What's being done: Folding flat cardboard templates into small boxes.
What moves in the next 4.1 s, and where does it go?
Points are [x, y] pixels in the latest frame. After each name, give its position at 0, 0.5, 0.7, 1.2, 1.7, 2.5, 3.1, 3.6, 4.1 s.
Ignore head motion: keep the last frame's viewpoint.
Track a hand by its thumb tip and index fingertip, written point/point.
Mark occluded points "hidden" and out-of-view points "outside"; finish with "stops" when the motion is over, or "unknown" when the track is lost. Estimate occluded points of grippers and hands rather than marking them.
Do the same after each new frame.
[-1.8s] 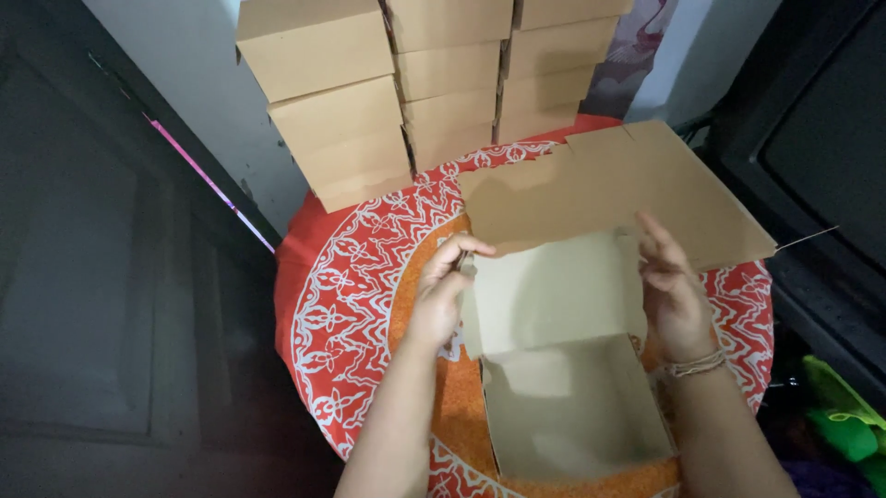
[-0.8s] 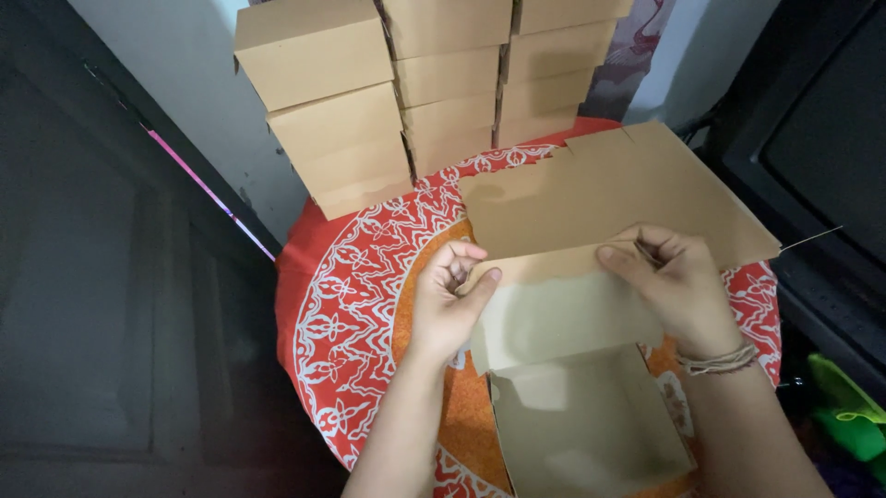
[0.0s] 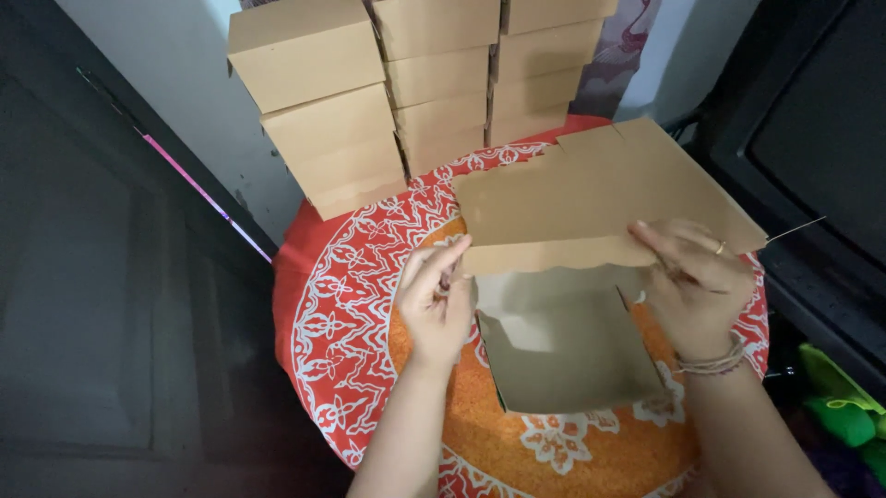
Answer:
small brown cardboard box: [565, 321] [586, 349] [583, 348] [575, 316] [584, 362] [585, 364] [581, 360] [579, 347] [576, 346]
left hand: [459, 263]/[463, 240] [485, 345]/[500, 314] [481, 332]/[488, 289] [482, 299]/[491, 312] [486, 382]/[503, 330] [516, 427]/[523, 380] [529, 426]/[520, 377] [531, 403]/[514, 357] [531, 395]/[512, 358]
right hand: [627, 247]/[640, 228] [670, 354]/[674, 313] [660, 331]/[651, 310] [643, 282]/[631, 288] [650, 357]/[637, 303] [662, 411]/[663, 353] [648, 410]/[669, 358] [617, 389]/[659, 344] [622, 388]/[657, 346]

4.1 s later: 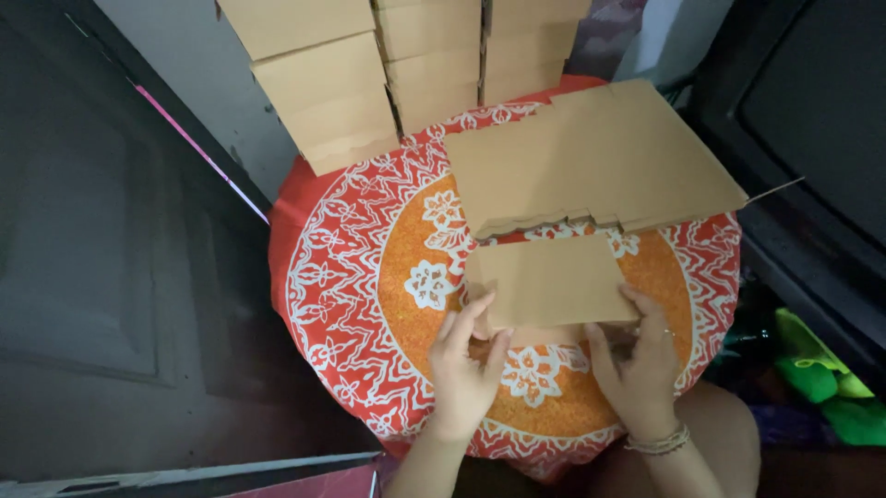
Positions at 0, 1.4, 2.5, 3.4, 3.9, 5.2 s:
small brown cardboard box: [551, 288] [553, 287] [541, 340] [527, 144] outside outside
left hand: [506, 330]/[490, 296] [510, 323]/[499, 291] [485, 324]/[472, 291] [487, 258]/[494, 239] [503, 265]/[506, 234] [477, 249]/[464, 208]
right hand: [592, 327]/[627, 290] [605, 335]/[631, 294] [628, 372]/[632, 348] [615, 124]/[587, 119] outside [486, 227]/[483, 192]

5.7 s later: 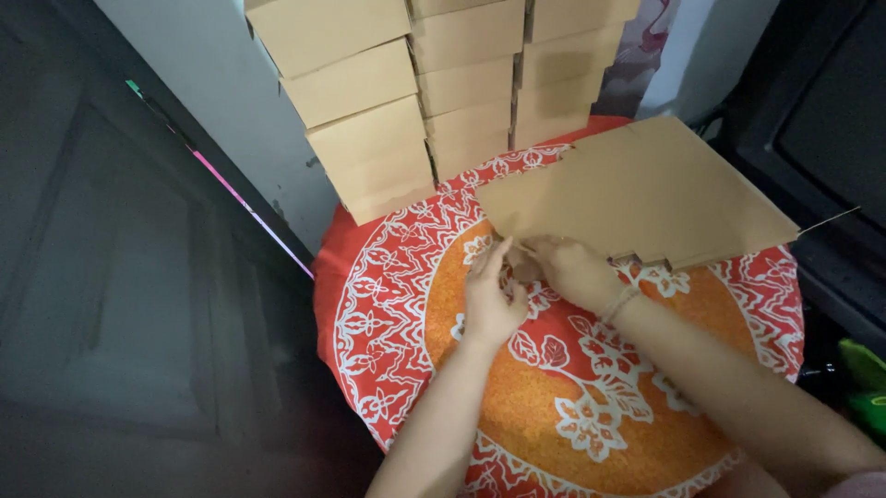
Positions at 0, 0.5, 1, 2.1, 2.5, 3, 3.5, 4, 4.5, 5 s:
flat scalloped cardboard template: [634, 196] [633, 242] [668, 279] [723, 311] [749, 280] [661, 207] [642, 191] [635, 192] [637, 192] [645, 174]
left hand: [510, 290]/[511, 239] [534, 336]/[547, 312] [570, 385]/[561, 384] [535, 365]/[551, 370] [537, 257]/[543, 268] [518, 246]/[498, 219] [514, 240]/[514, 232] [521, 241]/[516, 233] [521, 244]/[515, 234] [549, 272]/[521, 224]
right hand: [525, 256]/[521, 243] [617, 360]/[588, 349] [694, 407]/[667, 397] [668, 434]/[651, 423] [619, 395]/[611, 378] [540, 276]/[516, 262] [519, 246]/[522, 222] [520, 251]/[523, 227] [519, 250]/[524, 228] [644, 174]/[636, 176]

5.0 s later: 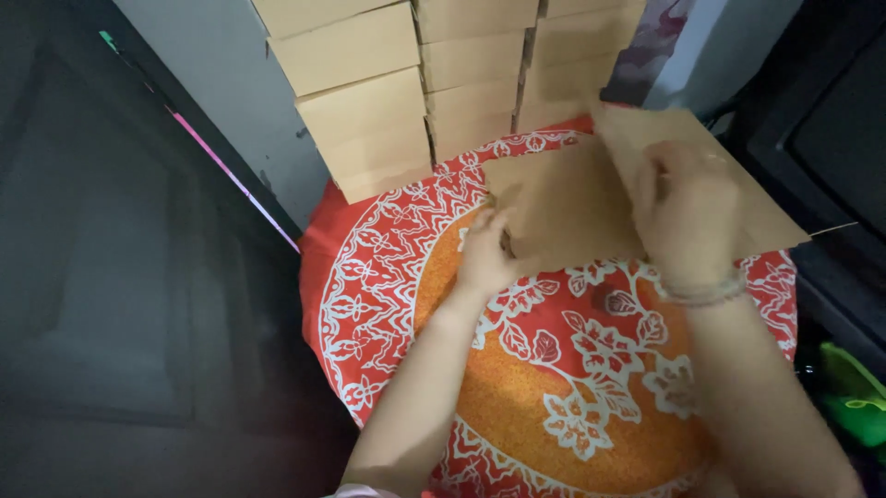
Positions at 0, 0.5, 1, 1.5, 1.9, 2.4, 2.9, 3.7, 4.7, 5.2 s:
flat scalloped cardboard template: [664, 166] [555, 254] [570, 280] [565, 289] [566, 287] [564, 283] [563, 283] [566, 285] stops
left hand: [545, 260]/[519, 208] [474, 234]/[480, 245] [558, 421]/[553, 346] [542, 423]/[539, 428] [537, 417]/[548, 396] outside/[599, 415] outside/[580, 416] outside/[566, 415] [590, 489]/[562, 401] [550, 448]/[531, 429]
right hand: [656, 164]/[647, 165] [626, 394]/[612, 386] [655, 427]/[643, 417] [660, 426]/[650, 419] [652, 413]/[648, 399] [619, 454]/[600, 410] [603, 479]/[601, 417] [585, 468]/[591, 418] [616, 450]/[616, 407] [632, 438]/[652, 423]

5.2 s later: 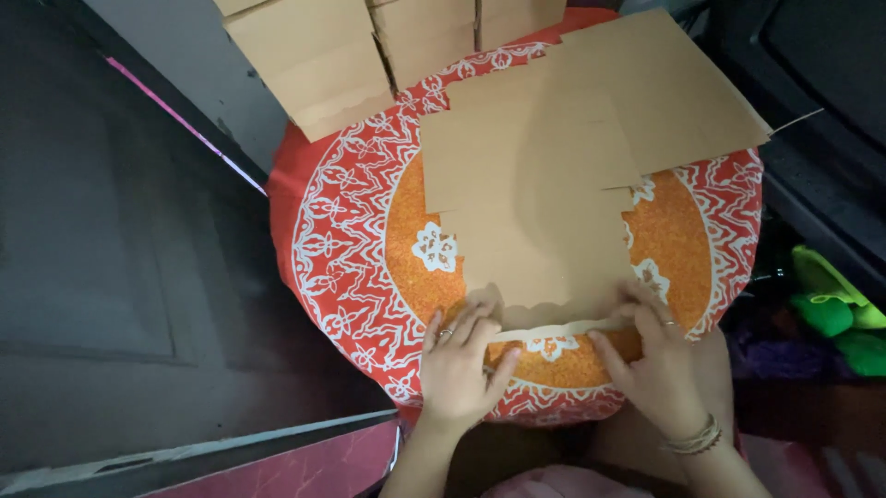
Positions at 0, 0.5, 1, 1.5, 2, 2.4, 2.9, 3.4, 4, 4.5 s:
flat scalloped cardboard template: [532, 201] [539, 231] [552, 275] [544, 234] [538, 219] [538, 217] [539, 217] [541, 223] [571, 283] [564, 235]
left hand: [516, 348]/[499, 335] [493, 354]/[482, 360] [500, 413]/[506, 363] [500, 310]/[469, 284] [550, 304]/[544, 255] [540, 293]/[515, 239] [540, 295]/[515, 243] [527, 311]/[469, 255] [470, 350]/[504, 302] [481, 301]/[483, 301]
right hand: [596, 334]/[615, 319] [638, 348]/[654, 302] [647, 384]/[622, 317] [614, 294]/[646, 276] [569, 299]/[575, 250] [555, 304]/[562, 241] [549, 304]/[549, 249] [597, 307]/[609, 248] [662, 353]/[670, 356] [644, 300]/[640, 299]

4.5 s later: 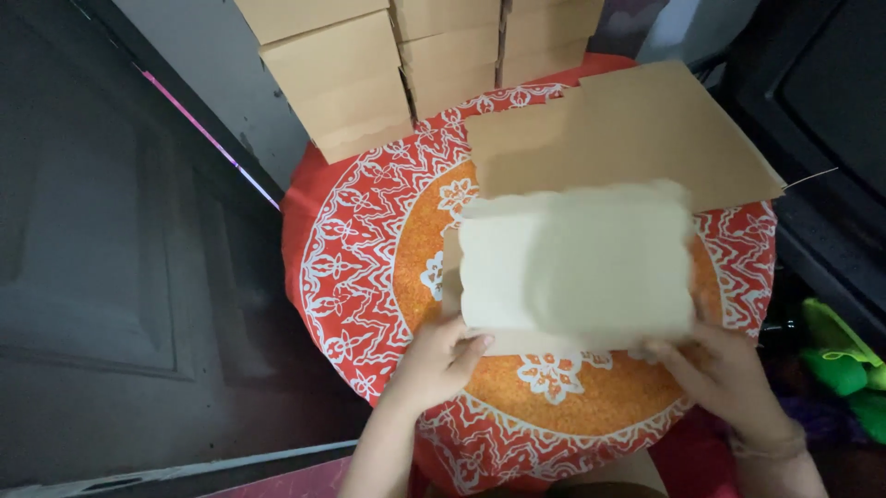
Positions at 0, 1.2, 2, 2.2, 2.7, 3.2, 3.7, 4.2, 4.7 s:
flat scalloped cardboard template: [574, 277] [559, 283] [560, 287] [561, 288] [564, 292] [589, 303] [571, 245] [625, 169] [551, 231]
left hand: [487, 338]/[489, 338] [543, 420]/[509, 327] [517, 410]/[473, 335] [550, 420]/[516, 341] [512, 366]/[467, 313] [481, 359]/[490, 353] [439, 312]/[441, 289] [428, 302]/[400, 247] [504, 339]/[482, 283]
right hand: [653, 349]/[649, 347] [580, 406]/[603, 328] [587, 427]/[620, 346] [556, 424]/[579, 346] [615, 378]/[655, 322] [676, 360]/[678, 333] [675, 291]/[736, 235] [672, 275]/[682, 248] [613, 346]/[575, 330]

